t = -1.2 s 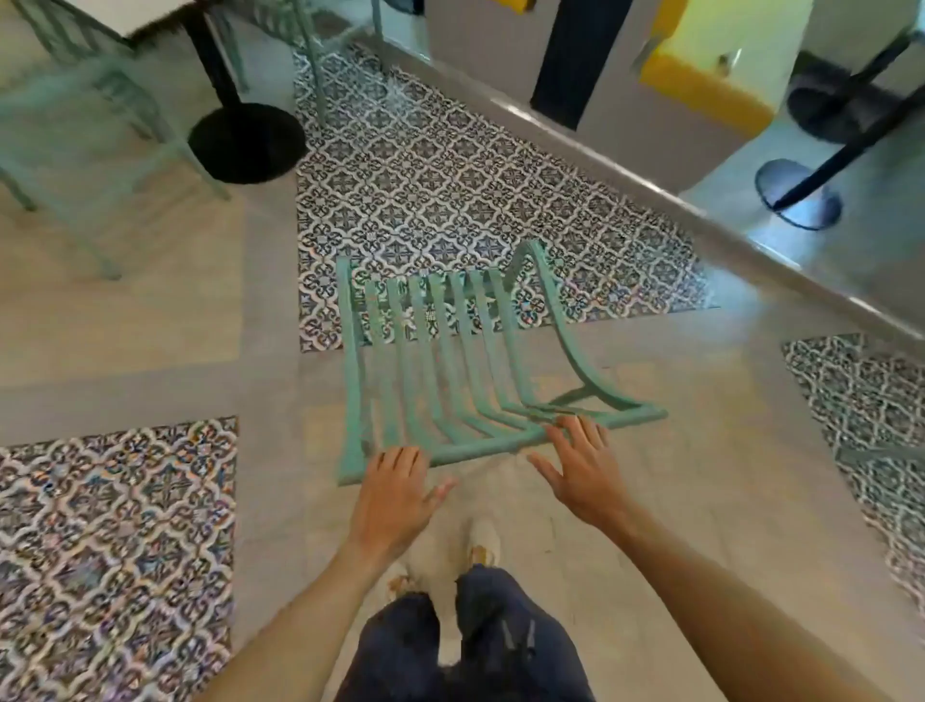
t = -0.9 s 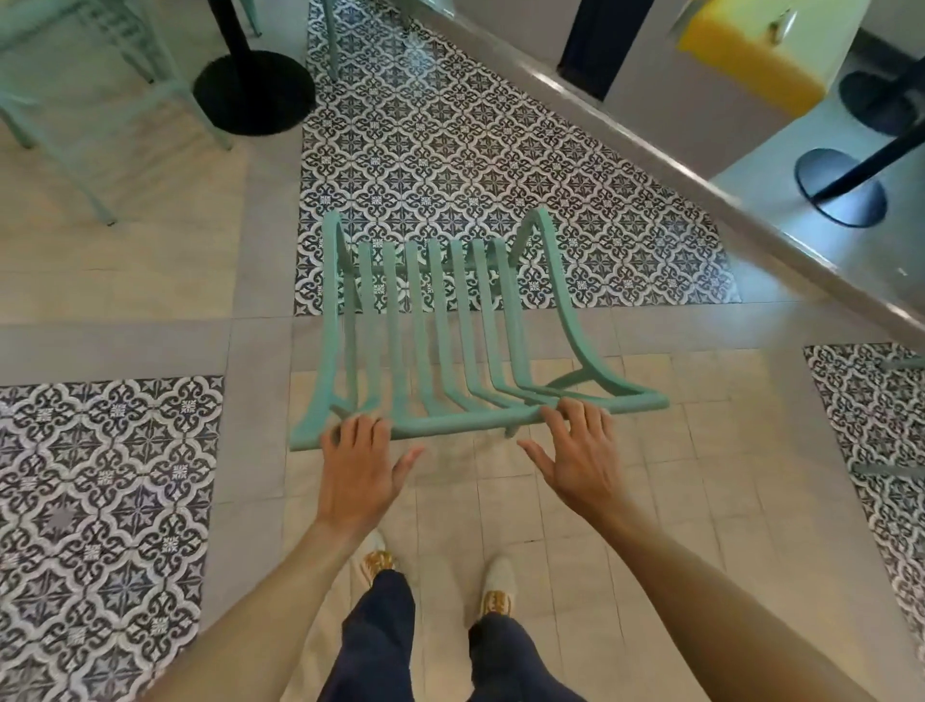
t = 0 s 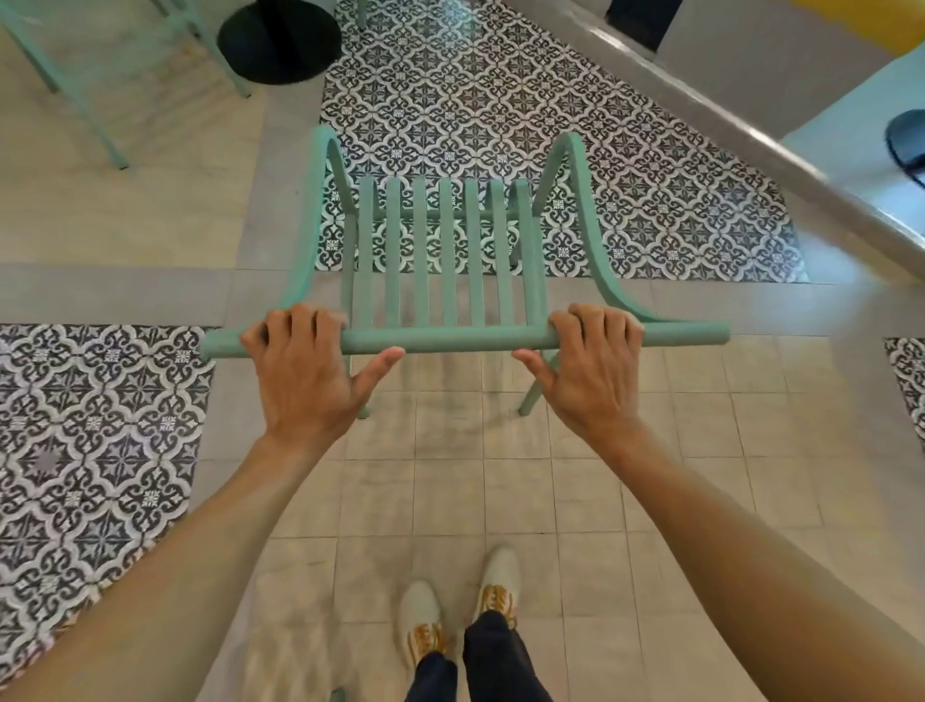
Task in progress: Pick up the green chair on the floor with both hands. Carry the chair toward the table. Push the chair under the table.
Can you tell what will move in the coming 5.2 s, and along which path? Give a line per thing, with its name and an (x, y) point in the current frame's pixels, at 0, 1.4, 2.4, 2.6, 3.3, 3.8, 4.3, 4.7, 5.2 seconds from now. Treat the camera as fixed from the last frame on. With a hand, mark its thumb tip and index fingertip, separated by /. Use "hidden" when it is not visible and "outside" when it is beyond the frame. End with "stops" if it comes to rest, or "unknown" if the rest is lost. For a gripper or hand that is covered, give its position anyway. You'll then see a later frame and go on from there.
green slatted armchair: (445, 275) (513, 153) outside outside outside outside outside outside outside
left hand: (390, 341)/(328, 331) (498, 202)/(436, 210) (534, 23)/(488, 40) (541, 1)/(494, 21) outside outside outside outside outside
right hand: (522, 340)/(564, 323) (595, 180)/(621, 172) outside/(619, 2) outside outside outside outside outside outside

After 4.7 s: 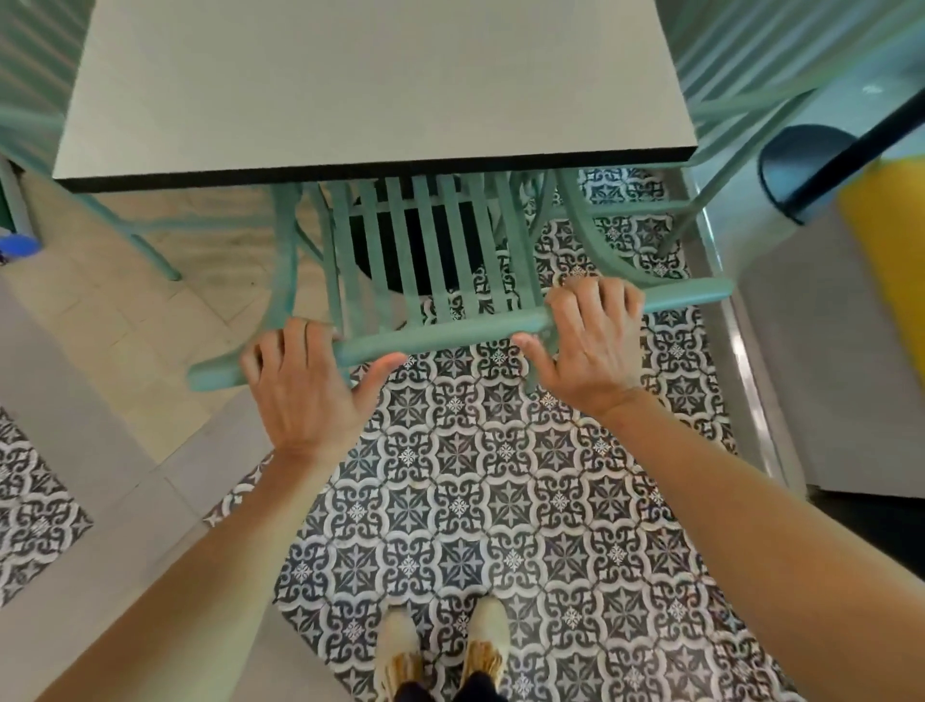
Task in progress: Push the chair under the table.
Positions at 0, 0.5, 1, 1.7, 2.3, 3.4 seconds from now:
green slatted armchair: (437, 275) (422, 299) (416, 320) (361, 344) (356, 335) (365, 326)
left hand: (394, 348)/(327, 342) (385, 366)/(317, 347) (355, 355)/(297, 352) (286, 378)/(232, 370) (281, 372)/(227, 363) (299, 352)/(243, 344)
right hand: (525, 322)/(561, 303) (548, 341)/(585, 303) (541, 326)/(581, 307) (477, 370)/(520, 351) (454, 366)/(513, 345) (470, 343)/(527, 327)

